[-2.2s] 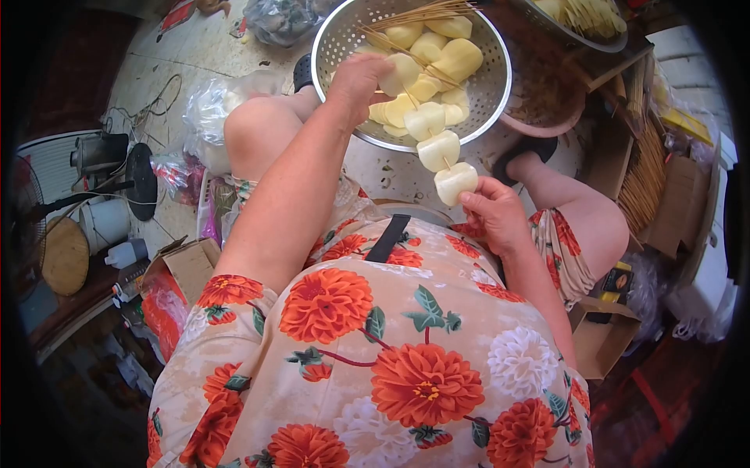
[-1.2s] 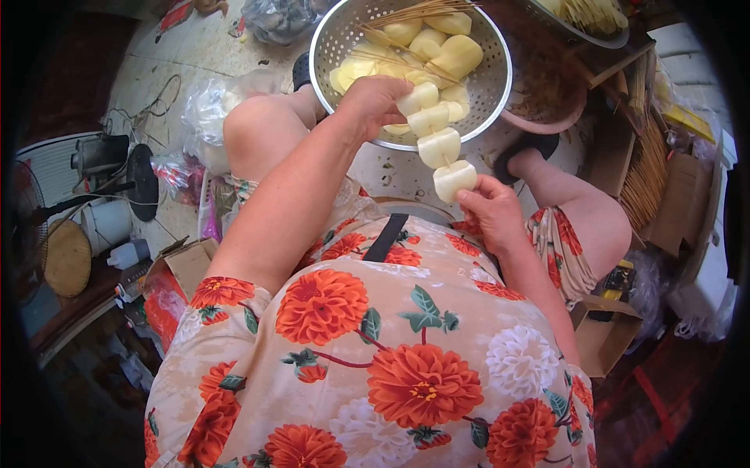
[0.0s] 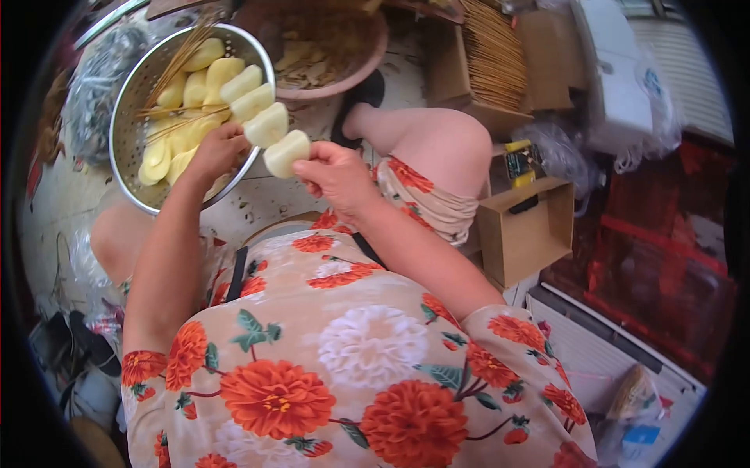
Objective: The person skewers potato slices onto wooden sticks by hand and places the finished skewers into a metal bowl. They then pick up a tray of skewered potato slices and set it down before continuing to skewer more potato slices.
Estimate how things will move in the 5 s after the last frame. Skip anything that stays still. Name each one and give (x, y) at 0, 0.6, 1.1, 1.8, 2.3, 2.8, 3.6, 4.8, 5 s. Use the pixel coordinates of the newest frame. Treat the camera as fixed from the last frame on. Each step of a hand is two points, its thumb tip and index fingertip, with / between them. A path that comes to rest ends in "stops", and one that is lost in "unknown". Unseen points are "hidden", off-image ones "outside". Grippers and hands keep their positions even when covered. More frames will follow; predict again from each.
wooden skewer with potato slices: (265, 124) (265, 128) (260, 134) (208, 178) (205, 185) (209, 182) (206, 181) (208, 159) (206, 158)
thin potato slice: (240, 83) (237, 88) (231, 96) (184, 156) (183, 160) (188, 158) (193, 159) (198, 139) (197, 139)
small potato slice: hidden hidden (212, 141) (174, 134) (173, 136) (183, 136) (197, 137) (179, 129) (179, 128)
left hand: (249, 140)/(250, 140) (254, 147)/(257, 144) (221, 134)/(223, 130) (163, 136)/(164, 125) (158, 139)/(161, 130) (163, 139)/(171, 130) (180, 144)/(187, 141) (223, 161)/(217, 137) (221, 159)/(215, 136)
right hand: (296, 164)/(295, 161) (297, 169)/(294, 167) (292, 177)/(291, 174) (274, 209)/(273, 205) (276, 209)/(273, 204) (278, 208)/(275, 202) (276, 212)/(273, 205) (265, 198)/(264, 190) (265, 197)/(264, 188)

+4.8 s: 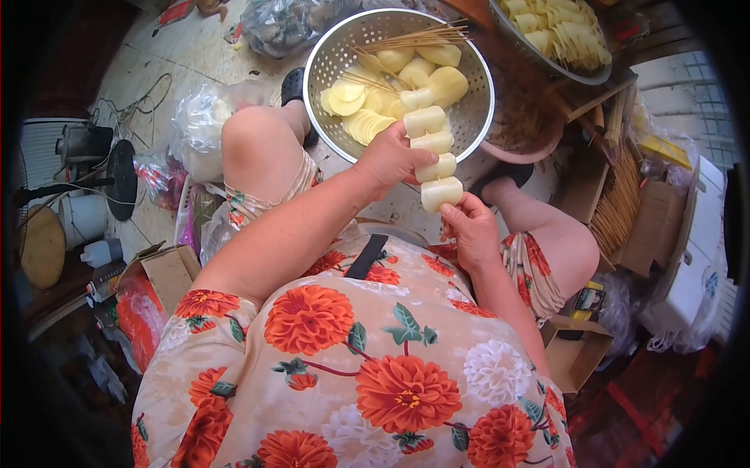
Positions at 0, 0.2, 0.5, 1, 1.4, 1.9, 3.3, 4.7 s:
wooden skewer with potato slices: (431, 144) (432, 143) (422, 146) (422, 146) (484, 103) (473, 102) stops
wooden skewer with potato slices: hidden hidden hidden hidden hidden hidden (396, 82) (411, 163)
thin potato slice: (424, 121) (425, 120) (414, 123) (414, 124) (479, 83) (472, 81) stops
small potato slice: (417, 99) (418, 99) (406, 102) (407, 106) (473, 69) stops
left hand: (437, 155)/(435, 132) (438, 153)/(435, 130) (400, 92)/(398, 94) (402, 94)/(403, 97) (400, 95)/(396, 99) (387, 97)/(382, 95) (384, 127)/(378, 117) (376, 99)/(375, 95)
right hand: (443, 207)/(441, 199) (444, 206)/(443, 198) (441, 209)/(439, 201) (444, 209)/(442, 200) (494, 145)/(494, 145) (495, 148)/(494, 148) (422, 91)/(427, 93) (435, 212)/(437, 213)

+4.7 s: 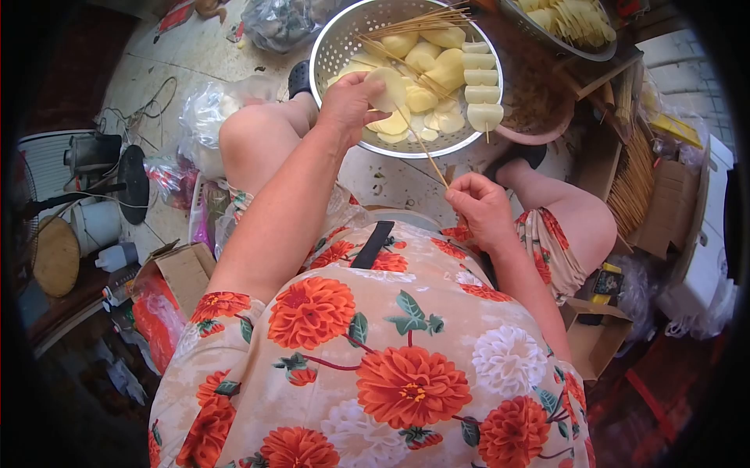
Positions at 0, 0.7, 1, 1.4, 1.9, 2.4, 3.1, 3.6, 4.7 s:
wooden skewer with potato slices: (422, 145) (421, 148) (421, 146) (440, 140) (436, 149) (439, 146) (425, 144) (415, 139) (422, 141)
thin potato slice: (384, 89) (395, 105) (390, 97) (448, 170) (452, 171) (446, 176) (440, 184) stops
thin potato slice: hidden hidden hidden hidden hidden hidden (373, 87) (381, 82) (396, 91)
left hand: (382, 83)/(381, 79) (384, 91)/(384, 86) (382, 84)/(383, 82) (444, 151)/(443, 152) (391, 117)/(388, 102) (384, 102)/(380, 97) (373, 81)/(372, 75) (380, 75)/(377, 68) (390, 78)/(389, 77)
right hand: (449, 194)/(451, 195) (443, 194)/(445, 193) (446, 200)/(446, 197) (450, 183)/(450, 174) (456, 184)/(453, 180) (448, 191)/(448, 186) (444, 198)/(443, 195) (442, 196)/(441, 193) (446, 197)/(443, 188)

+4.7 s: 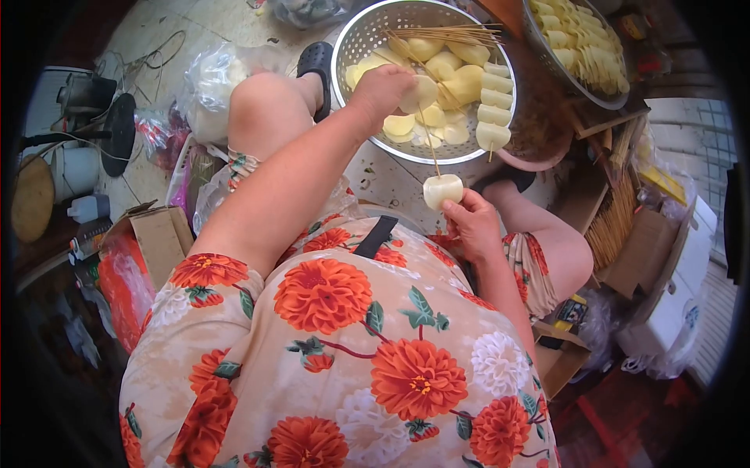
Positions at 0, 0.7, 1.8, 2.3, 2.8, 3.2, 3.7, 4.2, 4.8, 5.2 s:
wooden skewer with potato slices: (431, 146) (440, 142) (459, 152) (463, 155) (453, 156) (428, 117) (495, 98) (486, 130) (461, 128) (424, 138)
thin potato slice: (443, 191) (447, 182) (456, 181) (459, 183) (450, 184) (432, 150) (490, 130) (480, 161) (463, 164) (437, 184)
thin potato slice: (417, 94) (440, 144) (458, 153) (463, 155) (453, 156) (427, 116) (495, 98) (486, 131) (461, 132) (427, 152)
left hand: (415, 79)/(413, 78) (442, 126)/(438, 129) (208, 274)/(216, 275) (256, 255)/(260, 252) (256, 261)/(258, 257) (236, 290)/(236, 284) (201, 195)/(198, 200) (407, 129)/(408, 106) (395, 100)/(396, 98) (397, 72)/(392, 69)
right hand: (444, 204)/(442, 195) (448, 194)/(445, 188) (457, 194)/(454, 191) (458, 196)/(457, 193) (450, 197)/(448, 190) (432, 165)/(430, 169) (489, 141)/(486, 145) (479, 171)/(476, 168) (464, 176)/(462, 171) (440, 196)/(438, 192)

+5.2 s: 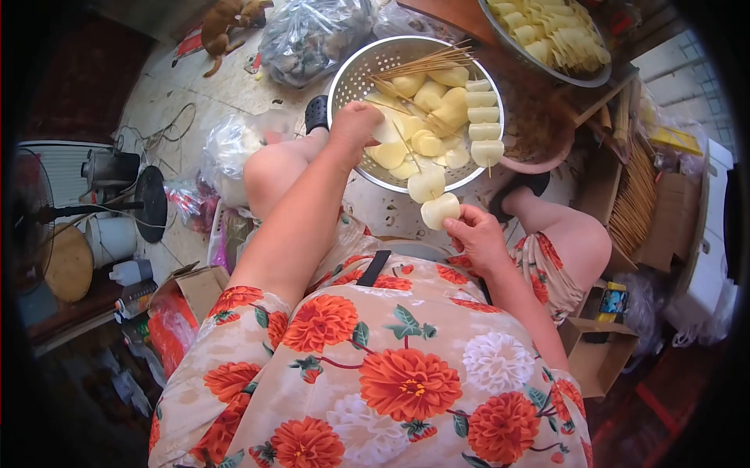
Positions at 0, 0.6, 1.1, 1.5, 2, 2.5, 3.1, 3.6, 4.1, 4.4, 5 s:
wooden skewer with potato slices: (420, 172) (418, 178) (416, 180) (420, 180) (436, 173) (442, 172) (427, 187) (435, 180) (446, 170) (441, 168) (435, 176)
thin potato slice: (441, 211) (440, 216) (438, 216) (439, 214) (448, 202) (454, 200) (443, 211) (449, 206) (456, 198) (453, 197) (449, 207)
thin potato slice: (425, 184) (424, 190) (421, 189) (424, 187) (437, 175) (443, 174) (428, 188) (436, 182) (446, 172) (442, 171) (437, 179)
thin potato slice: (386, 126) (381, 118) (391, 132) (404, 148) (428, 153) (435, 151) (417, 168) (426, 160) (438, 150) (434, 148) (426, 156)
left hand: (384, 117)/(379, 115) (377, 109)/(371, 105) (382, 123)/(382, 122) (396, 134)/(398, 133) (398, 132)/(394, 128) (390, 142)/(391, 138) (379, 124)/(378, 124) (385, 133)/(381, 123) (401, 126)/(395, 115) (400, 109)/(398, 108) (392, 99)/(392, 91)
right hand: (445, 221)/(444, 218) (446, 226)/(444, 223) (443, 226)/(441, 224) (444, 223)/(441, 220) (452, 211)/(450, 209) (457, 210)/(455, 207) (449, 221)/(447, 220) (453, 216)/(451, 213) (462, 207)/(459, 204) (459, 206)/(455, 203) (455, 216)/(451, 212)

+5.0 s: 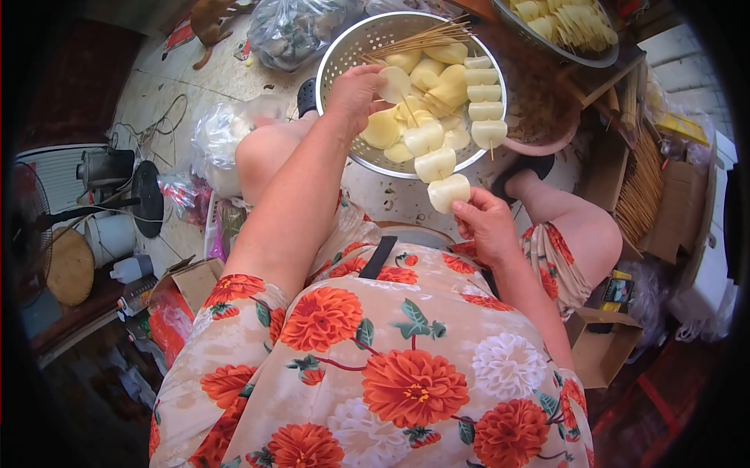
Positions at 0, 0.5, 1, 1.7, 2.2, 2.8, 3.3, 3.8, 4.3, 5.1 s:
wooden skewer with potato slices: (432, 160) (432, 163) (432, 163) (477, 129) (499, 122) (491, 126) (486, 128) (464, 138) (452, 143) (433, 150)
thin potato slice: (449, 193) (448, 196) (449, 196) (485, 174) (505, 165) (499, 167) (493, 170) (478, 181) (470, 187) (458, 196)
thin potato slice: (435, 164) (433, 167) (435, 168) (479, 143) (500, 133) (494, 135) (487, 138) (469, 149) (459, 156) (442, 167)
thin potato slice: (423, 138) (422, 141) (424, 142) (473, 116) (498, 106) (489, 110) (483, 112) (460, 124) (449, 131) (431, 143)
thin potato slice: (394, 84) (402, 103) (411, 116) (467, 92) (494, 82) (485, 87) (479, 88) (451, 100) (438, 108) (418, 121)
small potato slice: hidden hidden hidden hidden hidden hidden hidden hidden (399, 85) (407, 99)
left hand: (385, 78)/(385, 70) (396, 90)/(399, 88) (404, 101)/(409, 103) (416, 100)/(419, 99) (443, 150)/(450, 151) (425, 125)/(421, 113) (414, 121)/(418, 115) (405, 108)/(405, 103) (392, 82)/(397, 75) (400, 88)/(403, 85)
right hand: (455, 204)/(450, 198) (454, 206)/(451, 202) (453, 207)/(451, 202) (487, 187)/(486, 181) (506, 178)/(503, 172) (502, 180)/(499, 174) (497, 184)/(493, 177) (485, 193)/(481, 186) unknown

